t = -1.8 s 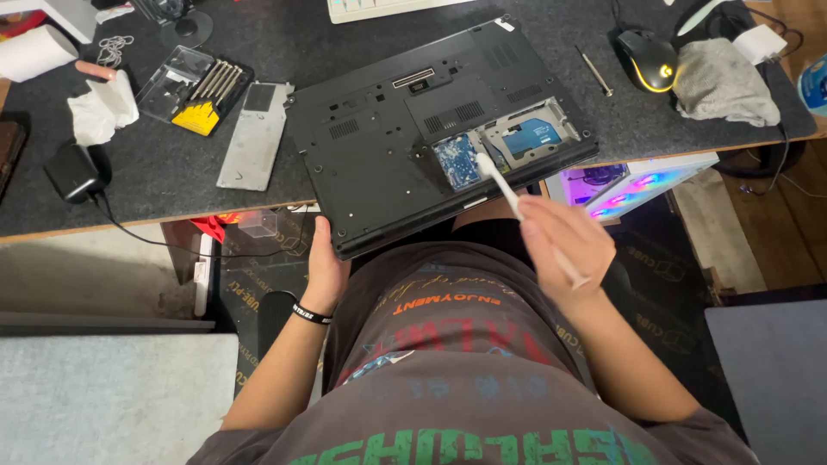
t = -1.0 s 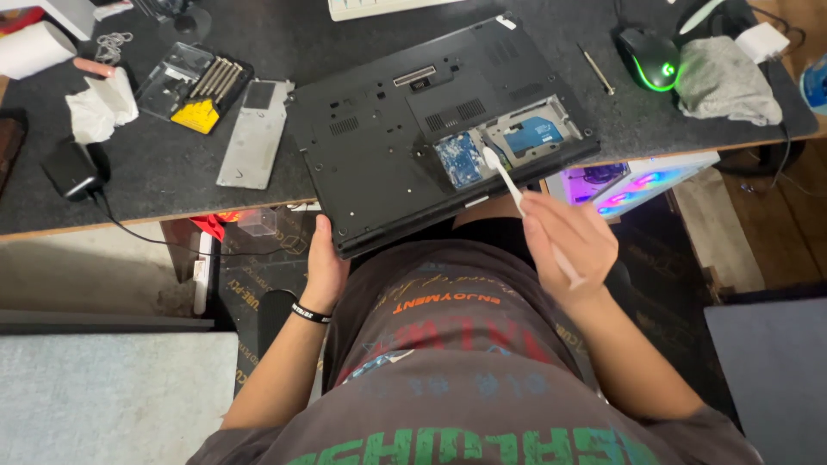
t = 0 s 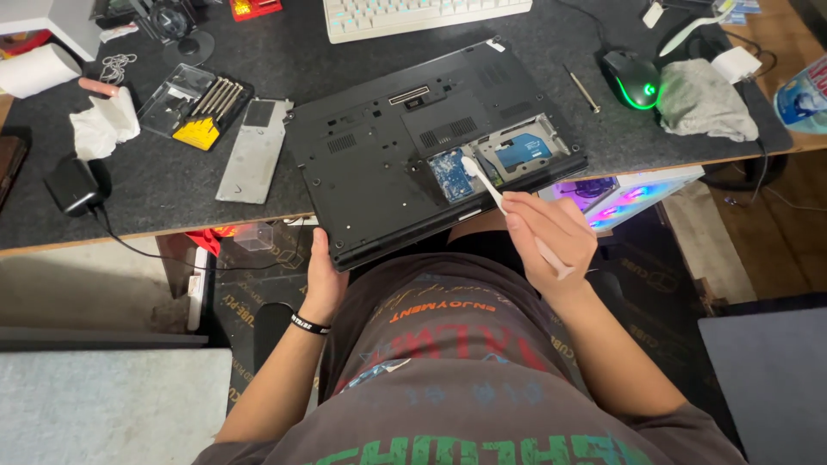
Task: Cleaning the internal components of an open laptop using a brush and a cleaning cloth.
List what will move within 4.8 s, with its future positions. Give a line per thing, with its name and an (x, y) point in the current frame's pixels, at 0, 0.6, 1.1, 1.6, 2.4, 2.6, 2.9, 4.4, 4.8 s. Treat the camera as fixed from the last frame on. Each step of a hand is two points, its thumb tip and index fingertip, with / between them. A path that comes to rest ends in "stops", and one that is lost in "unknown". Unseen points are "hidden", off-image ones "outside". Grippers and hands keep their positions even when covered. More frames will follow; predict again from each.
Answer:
white toothbrush: (510, 214) (501, 211) (500, 210) (495, 215) (485, 210) (498, 206) (493, 208) (471, 240) (491, 239)
left hand: (314, 230)/(337, 213) (319, 221)/(351, 232) (399, 254)/(341, 193) (386, 244)/(337, 186) (388, 242)/(339, 192) (388, 243)/(338, 192) (389, 242)/(339, 195) (392, 243)/(343, 199) (393, 244)/(344, 200)
right hand: (508, 211)/(502, 205) (492, 214)/(492, 204) (489, 214)/(492, 203) (494, 233)/(489, 207) (483, 219)/(476, 200) (498, 212)/(500, 196) (489, 214)/(488, 204) (471, 248)/(465, 239) (496, 246)/(489, 242)

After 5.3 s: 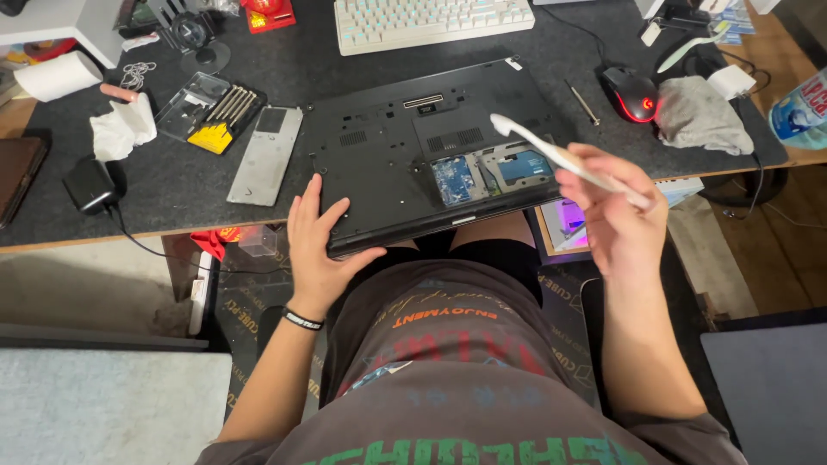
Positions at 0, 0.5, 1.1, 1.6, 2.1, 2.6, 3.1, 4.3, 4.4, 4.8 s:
white toothbrush: (566, 158) (508, 160) (511, 159) (529, 145) (521, 162) (520, 166) (528, 198) (508, 167) (521, 163) (522, 152)
right hand: (616, 189)/(590, 165) (518, 172)/(518, 159) (518, 163)/(512, 156) (530, 153)/(533, 145) (523, 168)/(527, 163) (519, 172)/(525, 167) (525, 203)/(529, 201) (507, 172)/(504, 166) (526, 166)/(518, 160) (523, 159)/(520, 150)

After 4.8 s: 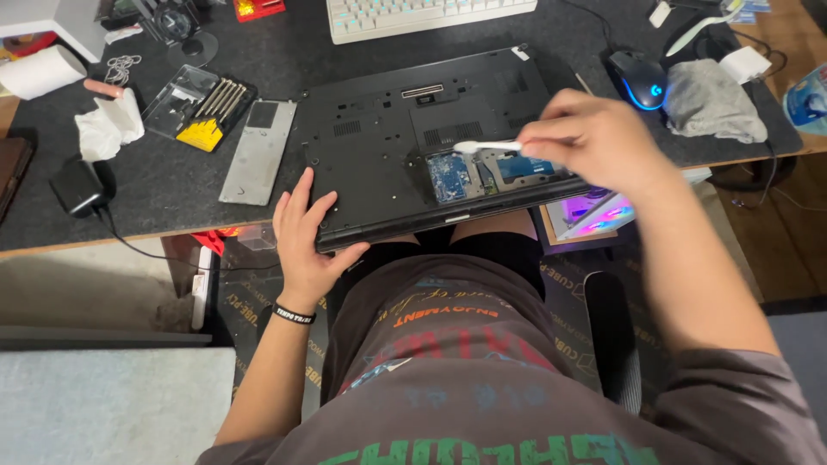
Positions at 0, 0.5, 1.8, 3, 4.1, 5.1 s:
white toothbrush: (525, 146) (524, 167) (526, 194) (512, 155) (525, 188) (557, 183)
left hand: (374, 243)/(337, 193) (373, 241)/(335, 192) (373, 240)/(336, 191) (373, 240)/(341, 195) (396, 267)/(381, 225) (384, 260)/(369, 215)
right hand: (526, 153)/(522, 144) (525, 173)/(521, 164) (531, 200)/(525, 189) (513, 163)/(507, 155) (526, 200)/(534, 196) (566, 194)/(565, 173)

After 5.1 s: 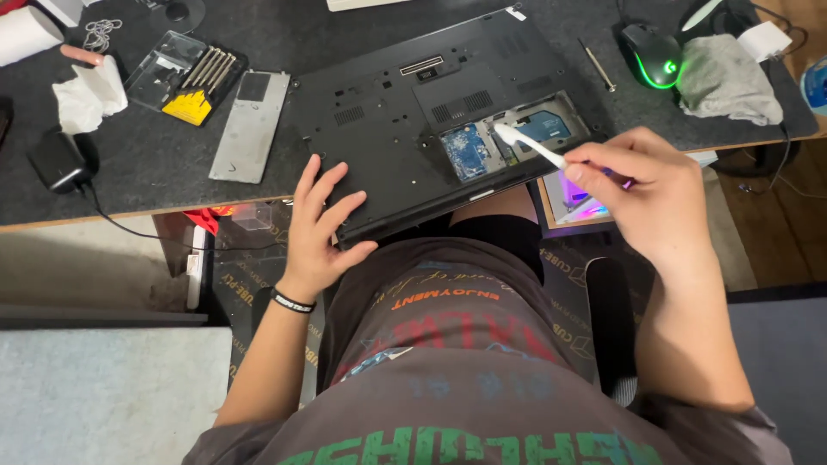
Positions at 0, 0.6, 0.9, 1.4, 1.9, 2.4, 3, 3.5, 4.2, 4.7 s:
white toothbrush: (563, 164) (499, 125) (501, 126) (505, 126) (521, 118) (525, 133) (526, 144) (519, 151) (554, 146) (534, 220)
left hand: (381, 242)/(365, 195) (354, 223)/(330, 181) (351, 221)/(330, 181) stops
right hand: (572, 175)/(572, 154) (508, 127)/(495, 123) (507, 129)/(493, 121) (511, 123)/(497, 121) (534, 114)/(516, 109) (536, 130)/(517, 125) (528, 144)/(521, 133) (524, 154)/(514, 143) (559, 194)/(554, 140) (561, 364)/(520, 202)

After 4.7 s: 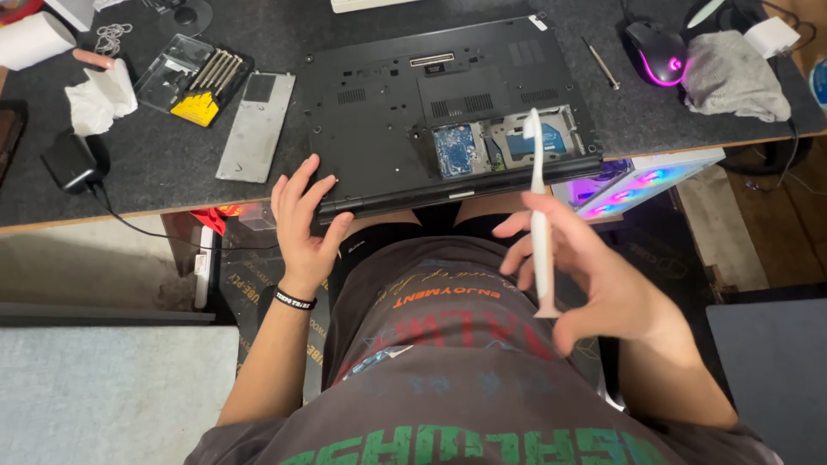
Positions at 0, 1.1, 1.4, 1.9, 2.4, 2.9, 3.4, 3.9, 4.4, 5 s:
white toothbrush: (539, 217) (501, 195) (504, 195) (507, 210) (501, 220) (495, 196) (495, 200) (509, 172) (624, 103) (522, 139)
right hand: (567, 359)/(525, 199) (493, 202)/(487, 176) (496, 202)/(490, 175) (504, 216)/(493, 190) (493, 229)/(485, 200) (491, 207)/(483, 178) (496, 212)/(482, 184) (507, 181)/(496, 164) (686, 179)/(652, 106) (550, 135)/(541, 126)

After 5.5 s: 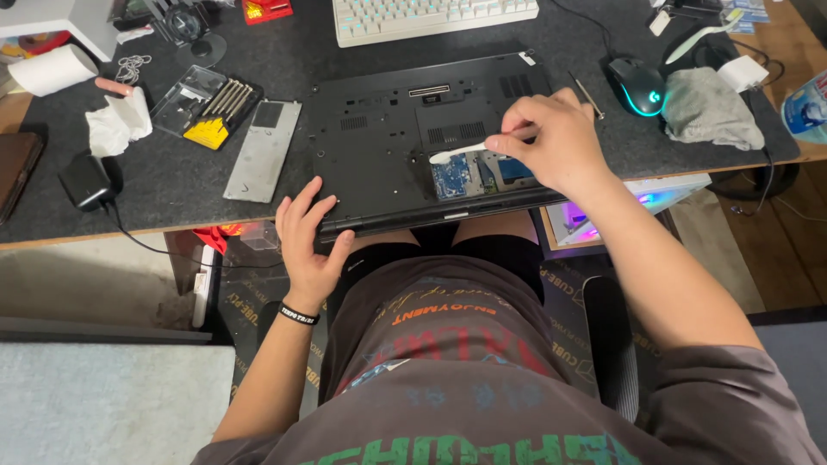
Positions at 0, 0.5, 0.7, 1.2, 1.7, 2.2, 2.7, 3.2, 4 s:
white toothbrush: (496, 145) (514, 142) (513, 147) (500, 151) (511, 147) (513, 169) (505, 153) (521, 169) (499, 173)
right hand: (491, 144)/(506, 136) (506, 144)/(527, 135) (505, 151)/(526, 141) (495, 151)/(506, 144) (510, 147)/(520, 145) (518, 170)/(523, 163) (500, 152)/(510, 152) (524, 171)/(532, 163) (499, 175)/(507, 169)

